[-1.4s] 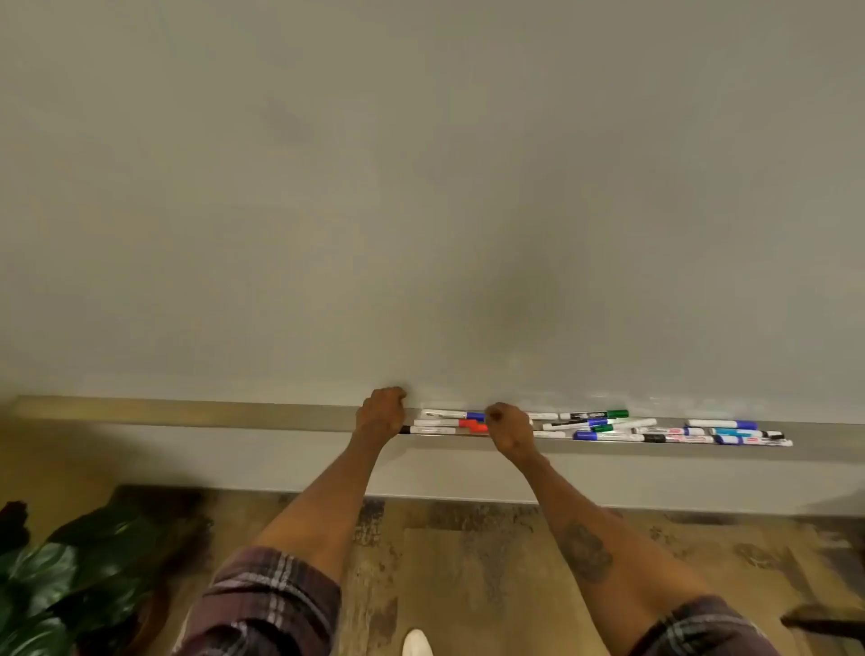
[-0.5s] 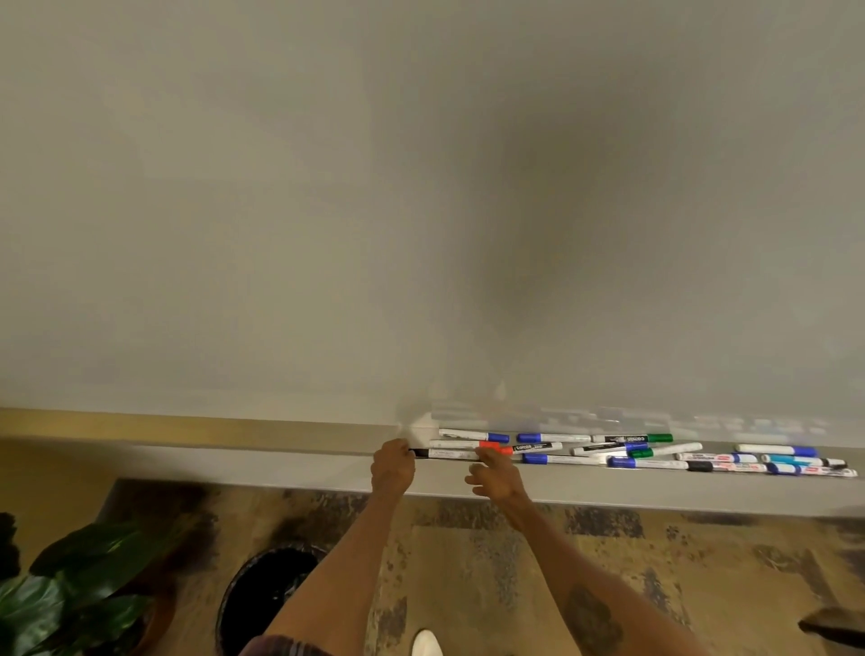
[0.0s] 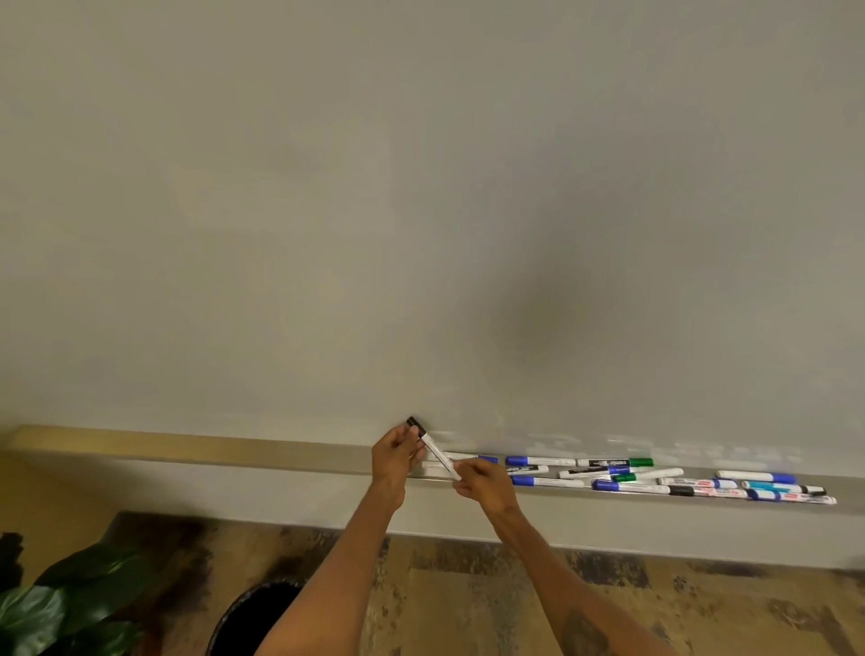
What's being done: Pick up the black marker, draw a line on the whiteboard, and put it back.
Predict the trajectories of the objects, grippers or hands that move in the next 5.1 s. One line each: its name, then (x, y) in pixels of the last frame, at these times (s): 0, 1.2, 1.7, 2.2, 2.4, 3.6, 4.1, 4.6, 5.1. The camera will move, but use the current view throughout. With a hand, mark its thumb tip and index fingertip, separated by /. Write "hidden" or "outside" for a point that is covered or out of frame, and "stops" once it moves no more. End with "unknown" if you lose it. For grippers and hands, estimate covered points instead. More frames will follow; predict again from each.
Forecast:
black marker: (434, 449) (501, 211) outside outside outside outside outside (408, 12) (350, 70)
left hand: (418, 433)/(419, 431) (480, 111)/(508, 115) outside outside outside outside outside outside (244, 22)/(273, 4)
right hand: (461, 467)/(456, 469) (493, 191)/(483, 185) outside outside outside outside outside (403, 2)/outside (339, 69)/(336, 51)

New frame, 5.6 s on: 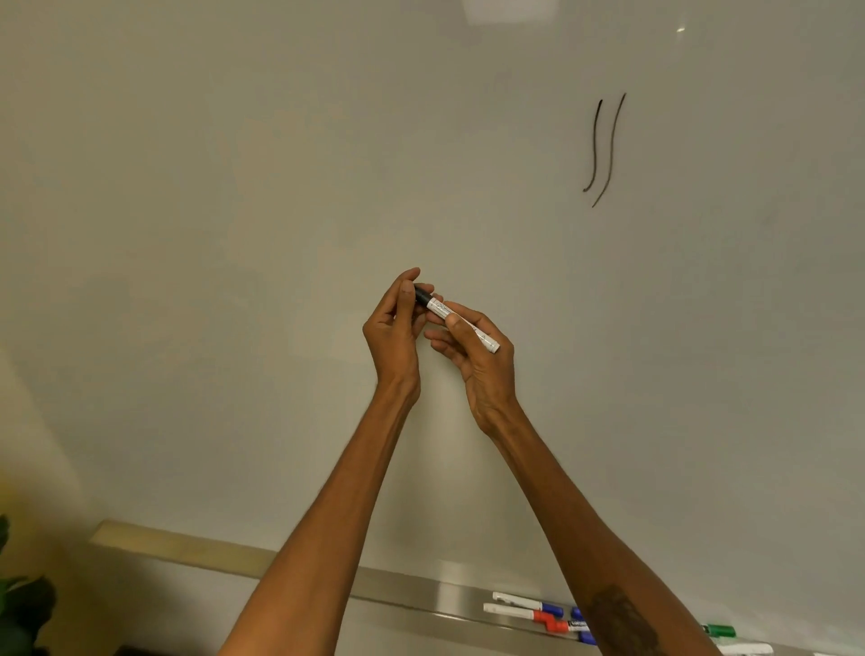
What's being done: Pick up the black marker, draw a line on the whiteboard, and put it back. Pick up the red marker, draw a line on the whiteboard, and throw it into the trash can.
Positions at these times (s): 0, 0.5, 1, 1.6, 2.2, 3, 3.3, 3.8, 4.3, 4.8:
black marker: (456, 319) (344, 399) (286, 491) (274, 550) (272, 572) stops
red marker: (519, 613) (519, 613) (519, 613) (519, 613) (519, 613) (519, 613) (519, 613) (521, 609) (518, 593) (571, 519)
left hand: (407, 289)/(418, 279) (303, 377)/(311, 372) (252, 476)/(256, 476) (246, 552)/(240, 546) (253, 594)/(255, 590) (405, 575)/(409, 572) (469, 593)/(468, 589) (497, 616)/(494, 608) (486, 607)/(487, 598) (546, 525)/(557, 533)
right hand: (451, 321)/(446, 306) (347, 418)/(344, 400) (305, 509)/(304, 496) (300, 558)/(297, 556) (296, 575)/(292, 569) (432, 579)/(424, 571) (514, 598)/(509, 590) (549, 624)/(548, 626) (540, 589)/(550, 590) (567, 519)/(578, 501)

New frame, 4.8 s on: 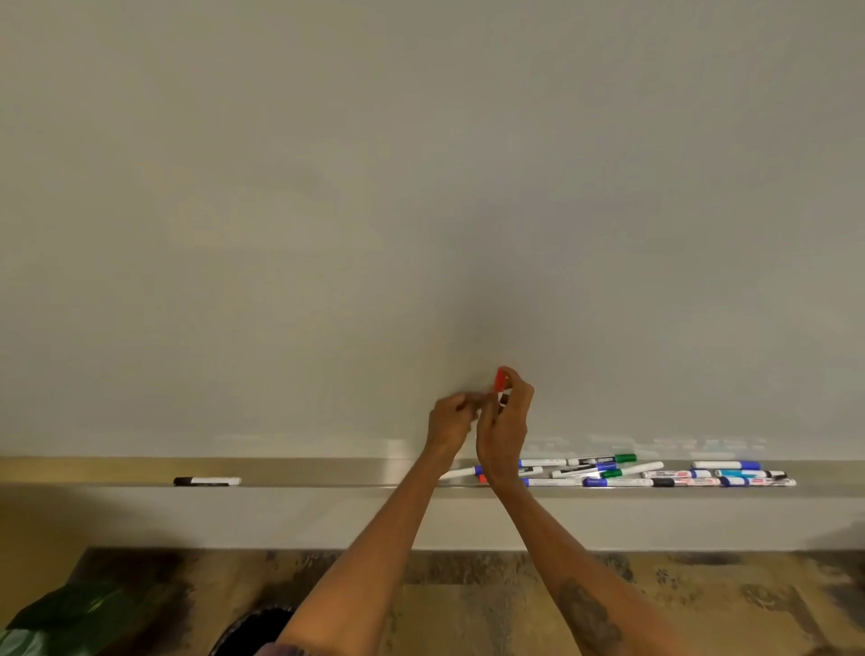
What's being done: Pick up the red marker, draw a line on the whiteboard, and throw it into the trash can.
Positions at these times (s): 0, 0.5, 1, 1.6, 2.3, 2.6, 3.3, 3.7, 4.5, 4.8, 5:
red marker: (497, 394) (543, 333) (594, 238) (697, 16) outside outside outside outside (501, 70) (453, 95) (421, 115)
left hand: (473, 400)/(485, 406) (549, 298)/(547, 292) (587, 179)/(614, 180) outside outside outside outside outside outside (357, 46)/(371, 25) (328, 76)/(350, 65)
right hand: (493, 394)/(504, 375) (539, 322)/(542, 302) (579, 213)/(577, 211) (685, 5)/outside outside outside outside outside (478, 70)/(460, 41) (436, 99)/(425, 80) (405, 122)/(399, 103)

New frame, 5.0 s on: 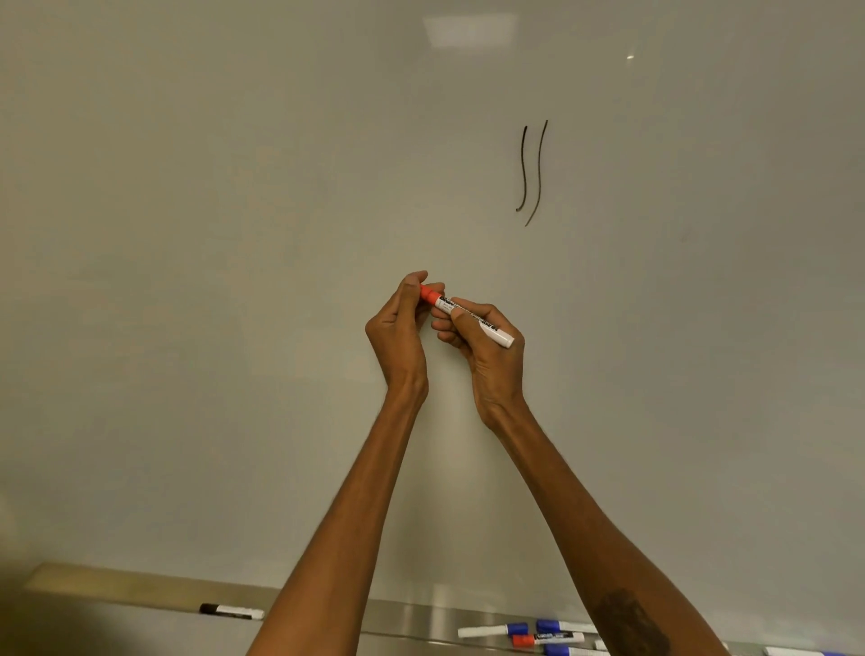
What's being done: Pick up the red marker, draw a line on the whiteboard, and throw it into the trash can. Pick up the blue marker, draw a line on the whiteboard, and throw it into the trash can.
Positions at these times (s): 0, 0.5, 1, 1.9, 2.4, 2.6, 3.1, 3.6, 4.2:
red marker: (466, 317) (406, 361) (313, 417) (179, 639) outside outside outside hidden hidden
left hand: (409, 287)/(423, 280) (361, 334)/(373, 330) (284, 401)/(296, 389) (143, 608)/(160, 596) outside outside outside (434, 615)/(438, 612) (463, 633)/(466, 630)
right hand: (455, 314)/(451, 302) (393, 358)/(393, 345) (333, 415)/(316, 408) (187, 647)/(189, 640) outside outside outside (500, 629)/(499, 618) (521, 634)/(517, 636)

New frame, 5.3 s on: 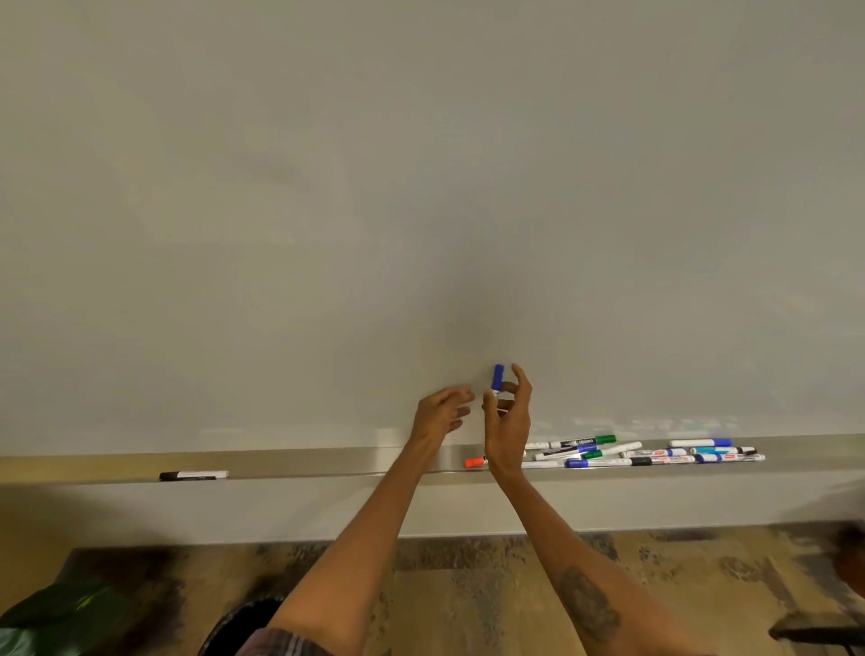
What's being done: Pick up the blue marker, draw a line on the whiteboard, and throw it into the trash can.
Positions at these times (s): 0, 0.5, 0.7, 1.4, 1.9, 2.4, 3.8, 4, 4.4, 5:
blue marker: (496, 394) (469, 343) (461, 316) (488, 209) (545, 34) outside (538, 41) (529, 84) (442, 158) (378, 191)
left hand: (464, 388)/(469, 390) (458, 320)/(464, 313) (440, 291)/(455, 283) (426, 123)/(451, 120) outside outside outside outside (296, 51)/(291, 28) (266, 148)/(280, 128)
right hand: (489, 391)/(508, 372) (460, 345)/(469, 323) (449, 313)/(448, 304) (486, 185)/(495, 151) outside outside outside (515, 36)/(517, 2) (421, 126)/(404, 113) (342, 180)/(334, 157)

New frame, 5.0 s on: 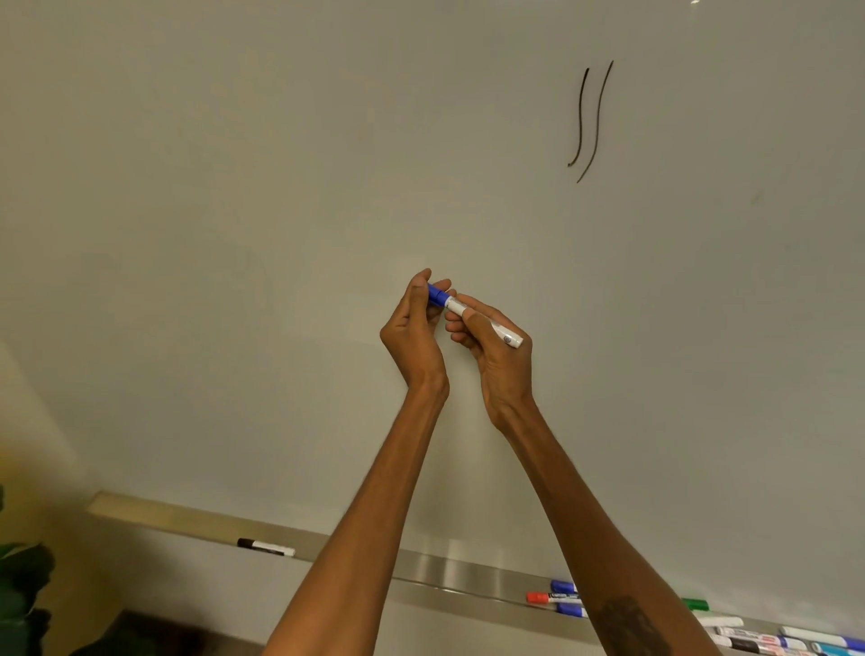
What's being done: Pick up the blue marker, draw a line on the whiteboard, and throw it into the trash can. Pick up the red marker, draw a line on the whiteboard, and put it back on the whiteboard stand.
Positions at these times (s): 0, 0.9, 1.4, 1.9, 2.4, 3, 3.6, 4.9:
blue marker: (474, 317) (344, 426) (298, 562) outside outside outside outside hidden
red marker: (560, 599) (560, 599) (560, 599) (560, 599) (560, 599) (560, 599) (560, 599) (562, 578)
left hand: (418, 291)/(427, 279) (280, 410)/(291, 397) (214, 541)/(228, 530) outside outside/(227, 654) (399, 591)/(406, 592) (520, 596)/(517, 590) (540, 559)/(537, 552)
right hand: (466, 315)/(462, 300) (327, 429)/(316, 423) (244, 572)/(244, 567) outside outside (436, 597)/(430, 588) (597, 614)/(600, 602) (605, 590)/(604, 595)

